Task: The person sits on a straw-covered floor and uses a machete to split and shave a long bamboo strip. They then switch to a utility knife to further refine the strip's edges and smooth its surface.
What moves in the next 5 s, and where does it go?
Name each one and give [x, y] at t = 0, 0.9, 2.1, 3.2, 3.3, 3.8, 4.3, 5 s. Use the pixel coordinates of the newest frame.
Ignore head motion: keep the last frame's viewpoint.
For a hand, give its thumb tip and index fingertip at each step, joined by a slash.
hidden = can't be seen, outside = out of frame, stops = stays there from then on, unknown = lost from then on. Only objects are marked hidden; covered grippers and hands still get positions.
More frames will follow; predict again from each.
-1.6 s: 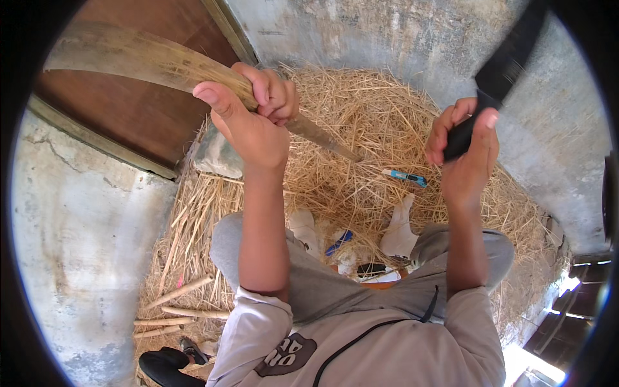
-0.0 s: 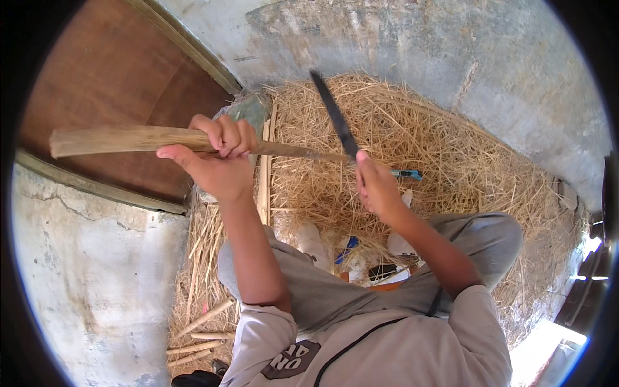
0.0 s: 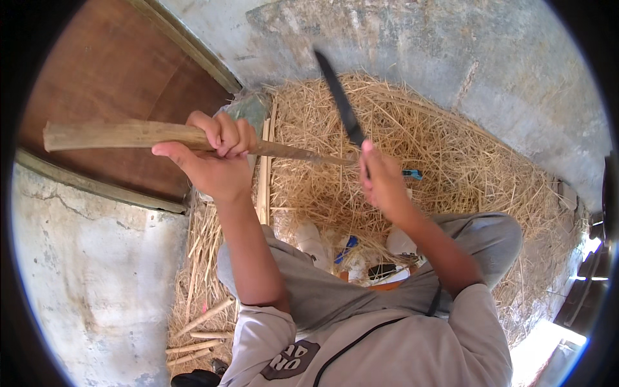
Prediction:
long bamboo strip: [266, 148] [255, 156] [251, 142] [259, 144] [258, 145] [261, 146] [263, 146] [234, 128]
large black knife (machete): [349, 118] [336, 162] [346, 127] [354, 145] [371, 110] [358, 133] [347, 148] [388, 98]
left hand: [149, 154]/[213, 142] [152, 165]/[213, 152] [152, 148]/[207, 140] [164, 140]/[229, 132] [164, 142]/[228, 134] [160, 152]/[226, 140] [162, 145]/[229, 135] [169, 145]/[254, 135]
right hand: [369, 143]/[366, 176] [341, 186]/[346, 207] [361, 154]/[360, 175] [364, 164]/[367, 185] [378, 135]/[377, 158] [368, 148]/[368, 174] [362, 165]/[362, 190] [402, 129]/[396, 158]

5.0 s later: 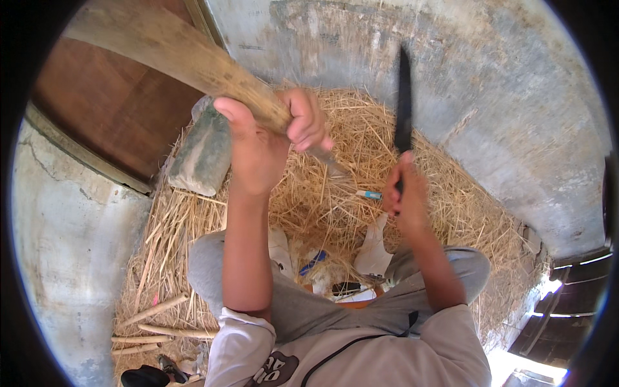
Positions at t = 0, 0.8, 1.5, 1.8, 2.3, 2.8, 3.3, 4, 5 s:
long bamboo strip: [276, 113] [275, 124] [259, 129] [273, 133] [257, 132] [256, 135] [311, 163] [289, 160] [293, 165]
large black knife (machete): [403, 126] [345, 186] [416, 153] [342, 174] [335, 176] [328, 170] [342, 180] [311, 170] [337, 184]
left hand: [193, 107]/[288, 127] [195, 118]/[278, 144] [176, 129]/[258, 147] [184, 127]/[269, 148] [174, 130]/[262, 147] [171, 136]/[257, 150] [163, 151]/[248, 158] [142, 156]/[225, 152] [140, 155]/[227, 160]
right hand: [409, 159]/[397, 184] [349, 211]/[345, 229] [402, 190]/[384, 201] [351, 200]/[349, 219] [340, 202]/[341, 220] [336, 203]/[339, 226] [347, 193]/[348, 220] [327, 205]/[327, 224] [340, 196]/[337, 221]

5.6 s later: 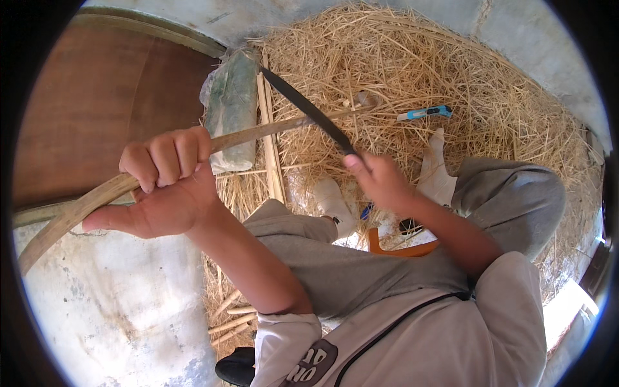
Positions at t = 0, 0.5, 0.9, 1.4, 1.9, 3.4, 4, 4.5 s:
long bamboo strip: [224, 142] [228, 147] [226, 149] [220, 148] [217, 173] [188, 156] [206, 129] [215, 131]
large black knife (machete): [321, 120] [339, 118] [377, 116] [382, 126] [352, 134] [339, 118] [350, 104] [346, 106]
left hand: [86, 234]/[147, 184] [96, 238]/[154, 190] [100, 238]/[158, 193] [97, 223]/[149, 184] [80, 300]/[110, 271] [72, 235]/[101, 179] [60, 198]/[123, 158] [68, 204]/[132, 170]
right hand: [355, 156]/[367, 176] [359, 143]/[369, 169] [384, 128]/[388, 153] [386, 134]/[390, 160] [368, 152]/[379, 173] [357, 147]/[358, 167] [379, 126]/[374, 153] [371, 130]/[372, 153]

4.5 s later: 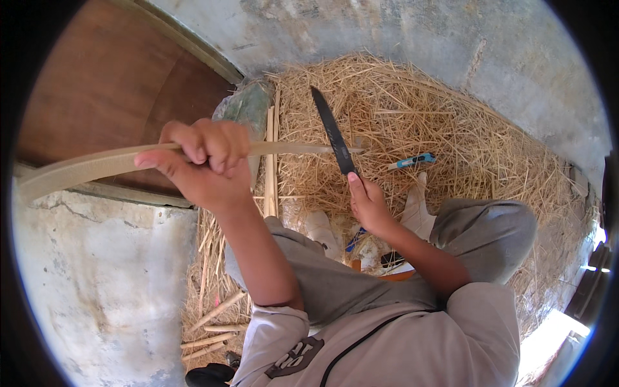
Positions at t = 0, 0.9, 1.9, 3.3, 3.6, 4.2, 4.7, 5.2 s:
long bamboo strip: [258, 148] [271, 143] [265, 138] [246, 156] [216, 161] [220, 153] [234, 142] [254, 142]
large black knife (machete): [339, 148] [396, 147] [347, 153] [336, 167] [406, 102] [414, 106] [411, 107] [337, 154]
left hand: [131, 166]/[195, 158] [139, 153]/[208, 147] [138, 135]/[209, 134] [138, 161]/[204, 146] [119, 178]/[167, 161] [104, 177]/[150, 160] [122, 155]/[172, 142] [133, 154]/[196, 144]
right hand: [357, 168]/[357, 187] [378, 169]/[368, 189] [369, 169]/[364, 193] [370, 183]/[360, 206] [413, 131]/[398, 161] [422, 128]/[409, 158] [417, 131]/[406, 160] [354, 174]/[353, 201]

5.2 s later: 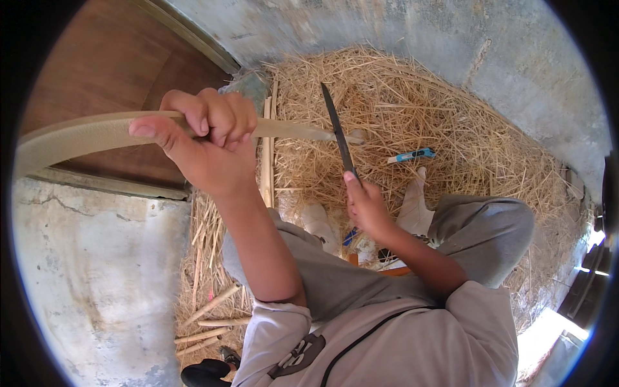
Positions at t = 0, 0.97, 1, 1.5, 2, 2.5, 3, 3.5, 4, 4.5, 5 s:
long bamboo strip: [263, 128] [250, 134] [248, 137] [242, 146] [228, 149] [258, 142] [250, 137] [262, 139] [274, 137] [284, 133] [269, 138]
large black knife (machete): [341, 145] [338, 151] [336, 145] [342, 128] [327, 158] [308, 142] [337, 140] [342, 139] [348, 140] [355, 147] [364, 146]
left hand: [126, 139]/[198, 129] [121, 157]/[185, 143] [120, 162]/[183, 147] [122, 170]/[183, 157] [117, 175]/[173, 158] [121, 176]/[191, 161] [116, 167]/[176, 159] [114, 175]/[179, 161] [117, 170]/[189, 158] [122, 169]/[198, 154] [119, 180]/[190, 166]
right hand: [358, 166]/[356, 193] [354, 176]/[357, 205] [359, 169]/[361, 198] [366, 160]/[362, 189] [340, 163]/[353, 195] [324, 176]/[331, 196] [345, 162]/[355, 189] [348, 153]/[355, 184] [354, 161]/[362, 186] [359, 158]/[359, 175] [365, 166]/[370, 178]

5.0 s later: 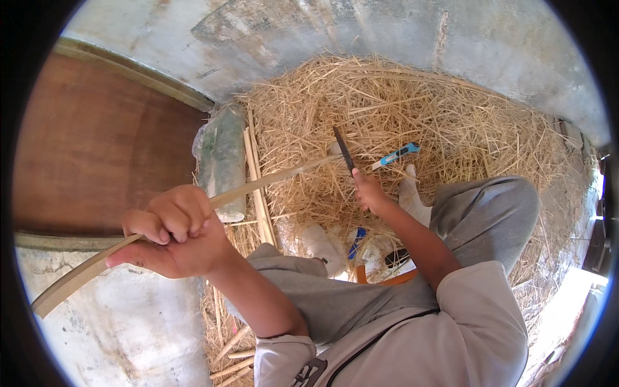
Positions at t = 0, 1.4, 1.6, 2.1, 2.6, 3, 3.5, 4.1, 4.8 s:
long bamboo strip: [224, 197] [209, 205] [216, 219] [223, 194] [250, 202] [251, 196] [251, 199] [250, 202] [307, 189]
large black knife (machete): [347, 159] [349, 193] stops
light blue utility knife: [396, 155] [395, 165] [400, 160] [353, 137] [316, 182] [316, 177] [320, 175] [350, 153] [394, 123]
left hand: [108, 265]/[160, 241] [85, 262]/[122, 246] [74, 294]/[110, 279] [80, 249]/[120, 226] [89, 276]/[143, 253] [87, 269]/[135, 250] [87, 262]/[130, 247] [84, 277]/[128, 263] [203, 318]/[224, 287]
right hand: [353, 180]/[361, 189] [402, 166]/[402, 157] [403, 158]/[404, 150] [355, 142]/[358, 151] [321, 188]/[326, 206] [319, 182]/[328, 204] [321, 182]/[331, 203] [354, 172]/[363, 190] [376, 103]/[378, 113]

